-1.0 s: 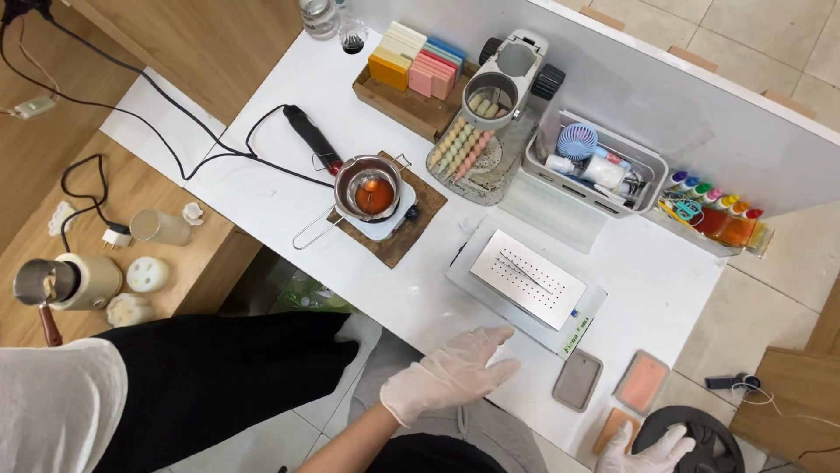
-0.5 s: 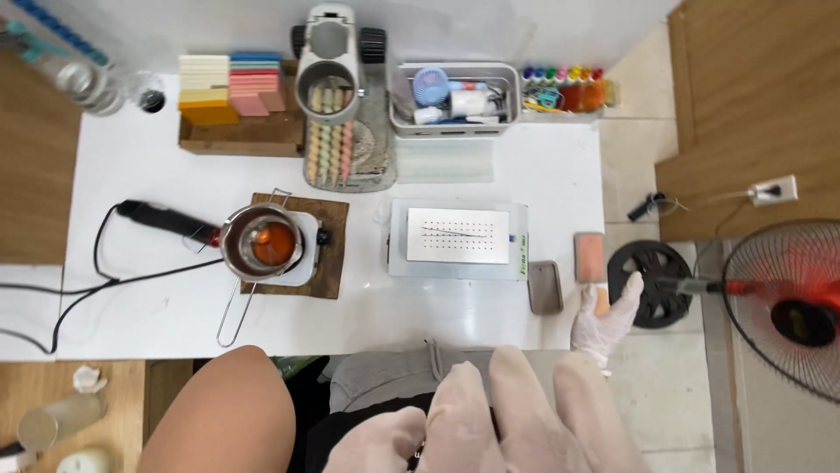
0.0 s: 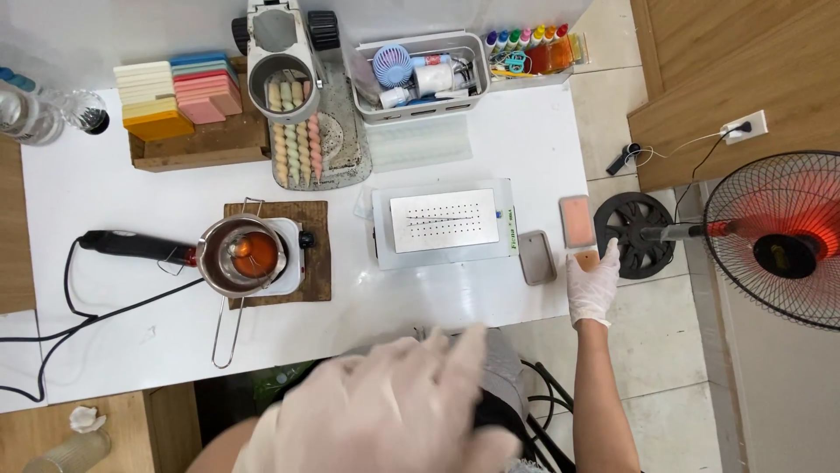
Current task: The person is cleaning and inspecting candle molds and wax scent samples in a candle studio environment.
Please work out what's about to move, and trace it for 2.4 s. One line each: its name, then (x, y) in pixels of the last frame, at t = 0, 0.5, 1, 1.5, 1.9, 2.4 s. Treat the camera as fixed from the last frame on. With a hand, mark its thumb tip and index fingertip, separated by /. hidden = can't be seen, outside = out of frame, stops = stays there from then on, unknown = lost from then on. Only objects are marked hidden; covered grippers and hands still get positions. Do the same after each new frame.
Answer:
pink wax bar in gray rectangular mold: (576, 221) (576, 221) (572, 219) (586, 218) (586, 195) (571, 208)
left hand: (489, 400)/(460, 322) (392, 383)/(361, 368) (409, 376)/(373, 353) (440, 351)/(406, 327) (459, 339)/(429, 309) (439, 329)/(413, 303)
right hand: (566, 257)/(612, 239) (554, 243)/(607, 219) (551, 233)/(600, 205) (567, 226)/(622, 201) (573, 206)/(634, 170) (569, 221)/(588, 206)

